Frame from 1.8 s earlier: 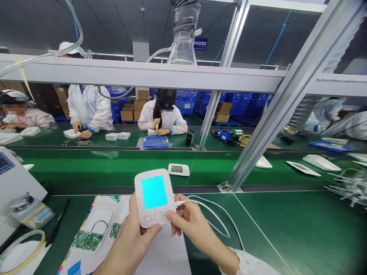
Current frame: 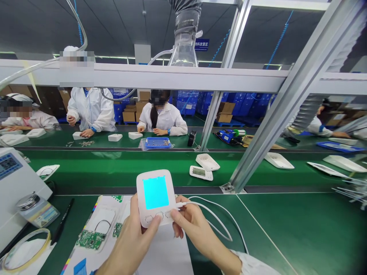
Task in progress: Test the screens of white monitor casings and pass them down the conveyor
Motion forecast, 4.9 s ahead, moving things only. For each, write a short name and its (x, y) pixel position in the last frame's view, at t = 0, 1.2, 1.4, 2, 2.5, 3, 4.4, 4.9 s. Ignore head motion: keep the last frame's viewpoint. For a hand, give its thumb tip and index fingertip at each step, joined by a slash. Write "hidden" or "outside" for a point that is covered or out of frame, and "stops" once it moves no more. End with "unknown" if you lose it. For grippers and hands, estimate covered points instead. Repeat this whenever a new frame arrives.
white monitor casing: (156, 199) (158, 197) (156, 196) (180, 168) stops
white monitor casing: (122, 218) (122, 218) (122, 218) (130, 223) (155, 196) (160, 195) (161, 187) (164, 187)
white monitor casing: (48, 172) (48, 172) (48, 172) (48, 172) (48, 172) (48, 172) (98, 174) (137, 214)
white USB cable: (211, 212) (212, 211) (210, 216) (209, 219) (212, 219) (216, 225) (215, 202) (219, 205)
left hand: (159, 210)/(149, 196) (152, 208)/(147, 193) (152, 201)/(149, 191) (145, 212)/(139, 213) (148, 193)/(144, 187) (152, 198)/(147, 183) (116, 171)/(114, 167) (136, 215)/(135, 198)
right hand: (170, 206)/(172, 213) (172, 206)/(174, 211) (176, 200)/(174, 219) (176, 200)/(180, 231) (180, 200)/(180, 230) (181, 202)/(186, 239) (176, 196)/(178, 208) (177, 196)/(177, 208)

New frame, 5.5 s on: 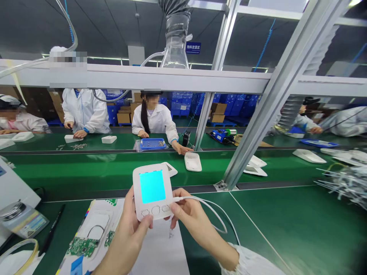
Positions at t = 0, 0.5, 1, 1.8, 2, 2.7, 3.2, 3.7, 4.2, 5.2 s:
white monitor casing: (153, 192) (152, 192) (151, 196) (151, 197) (152, 197) (151, 197) (151, 197) (151, 197) (152, 197) (141, 167)
white monitor casing: (116, 226) (116, 226) (116, 226) (116, 226) (116, 226) (116, 226) (116, 226) (116, 226) (116, 226) (126, 231)
white USB cable: (209, 206) (207, 207) (206, 208) (207, 209) (207, 209) (206, 211) (206, 211) (206, 211) (207, 210) (205, 218)
left hand: (156, 208)/(143, 185) (160, 212)/(141, 186) (154, 213)/(140, 190) (155, 215)/(141, 191) (156, 217)/(141, 193) (154, 209)/(141, 191) (153, 209)/(142, 193) (152, 208)/(142, 192) (146, 208)/(141, 191) (145, 221)/(137, 223)
right hand: (169, 202)/(169, 206) (163, 207)/(170, 208) (162, 209)/(170, 209) (161, 210)/(173, 211) (162, 210)/(174, 212) (162, 210)/(173, 212) (165, 206)/(172, 212) (166, 207)/(173, 212) (166, 206)/(174, 210) (173, 204)/(175, 234)

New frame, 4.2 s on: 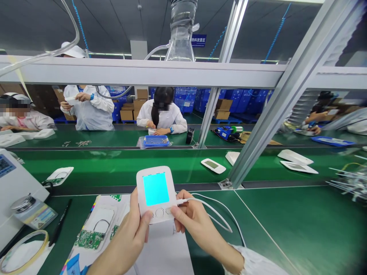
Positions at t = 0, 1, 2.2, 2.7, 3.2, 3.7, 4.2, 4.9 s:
white monitor casing: (157, 195) (145, 164) stops
white monitor casing: (119, 219) (129, 226) (156, 192) (160, 191) (161, 190) (162, 189) (161, 190) (158, 193)
white monitor casing: (60, 176) (60, 176) (60, 176) (60, 176) (98, 174) (136, 219) (120, 219) (120, 219)
white USB cable: (212, 209) (210, 217) (214, 220) (219, 206) (220, 203) (221, 203) (222, 204) (216, 206)
left hand: (150, 205)/(144, 188) (148, 217)/(140, 219) (153, 200)/(150, 184) (158, 208)/(152, 185) (110, 171)/(108, 171) (136, 219)/(135, 202) (164, 213)/(152, 184) (161, 210)/(148, 186)
right hand: (170, 204)/(177, 208) (177, 202)/(179, 232) (178, 201)/(187, 237) (172, 202)/(176, 206) (174, 198)/(182, 205) (177, 199)/(179, 207) (176, 200)/(178, 206) (169, 205)/(173, 206)

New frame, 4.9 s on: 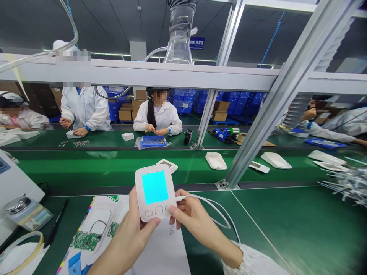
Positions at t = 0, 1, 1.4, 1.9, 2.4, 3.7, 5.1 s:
left hand: (159, 210)/(146, 186) (158, 213)/(146, 188) (158, 213)/(146, 188) (159, 215)/(146, 189) (156, 204)/(147, 188) (152, 205)/(146, 189) (150, 203)/(146, 190)

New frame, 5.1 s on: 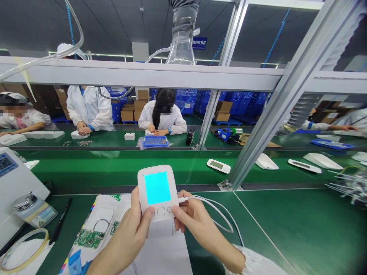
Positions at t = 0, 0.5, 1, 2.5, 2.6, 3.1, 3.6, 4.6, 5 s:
white monitor casing: (158, 193) (145, 176) (149, 164) stops
white monitor casing: (120, 216) (120, 216) (132, 218) (165, 191) (163, 192) (159, 196) stops
white USB cable: (214, 207) (216, 213) (217, 223) (218, 221) (217, 218) (217, 208) stops
left hand: (153, 202)/(149, 189) (140, 180)/(138, 186) (143, 217)/(140, 211) (165, 210)/(150, 185) (164, 210)/(148, 185) (163, 216)/(150, 188) (165, 216)/(152, 194) stops
right hand: (171, 203)/(173, 211) (181, 193)/(186, 222) (178, 198)/(183, 227) (184, 200)/(184, 231) (184, 197)/(181, 225) (174, 203)/(174, 210) stops

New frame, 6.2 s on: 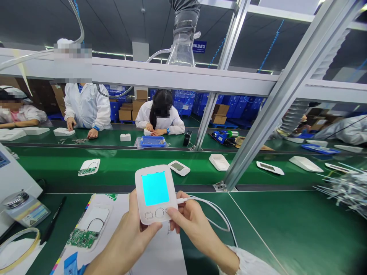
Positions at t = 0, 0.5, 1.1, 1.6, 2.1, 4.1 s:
white monitor casing: (156, 195) (156, 195) (156, 194) (154, 195) (155, 195) (113, 169)
left hand: (160, 214)/(151, 193) (159, 217)/(150, 195) (159, 216)/(151, 196) (157, 207)/(148, 197) (157, 208)/(148, 197) (111, 164)/(113, 165)
right hand: (166, 205)/(170, 210) (166, 205)/(170, 211) (166, 207)/(172, 212) (169, 204)/(168, 212) (170, 204)/(171, 213) (182, 192)/(180, 225)

